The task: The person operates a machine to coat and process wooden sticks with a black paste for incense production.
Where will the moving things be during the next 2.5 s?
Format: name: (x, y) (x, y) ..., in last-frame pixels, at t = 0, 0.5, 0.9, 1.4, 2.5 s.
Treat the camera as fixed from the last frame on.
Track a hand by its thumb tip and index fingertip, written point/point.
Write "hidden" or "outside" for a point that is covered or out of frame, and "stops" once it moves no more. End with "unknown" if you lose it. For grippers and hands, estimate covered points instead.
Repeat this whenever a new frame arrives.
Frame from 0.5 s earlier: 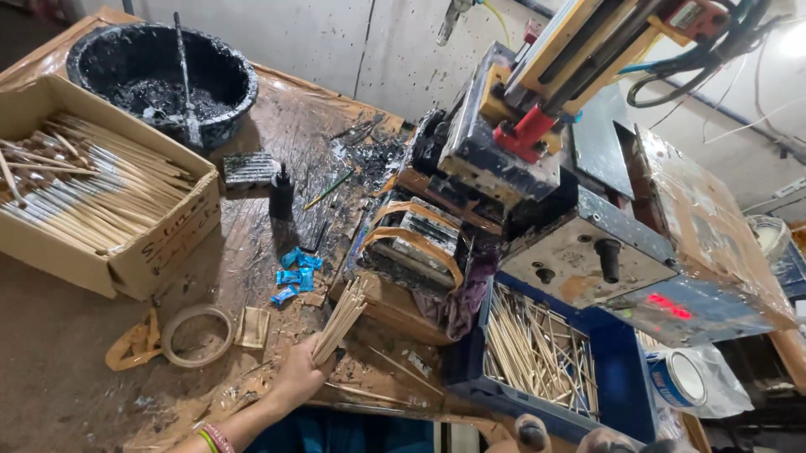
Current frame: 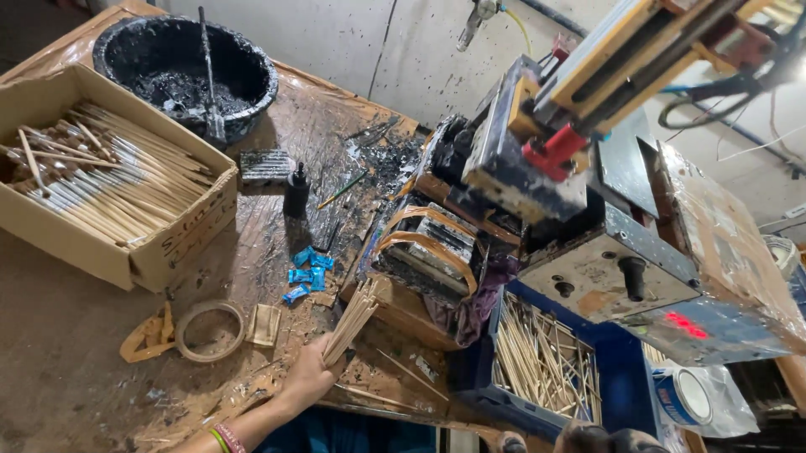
bundle of wooden sticks: (350, 323) (354, 311) hidden hidden (396, 332)
small black squeeze bottle: (296, 194) (296, 194) (306, 188) (338, 180) (444, 84)
left hand: (341, 358)/(344, 344) (353, 350)/(354, 337) (370, 344)/(371, 327) (391, 362)/(390, 338) (378, 357)/(387, 335)

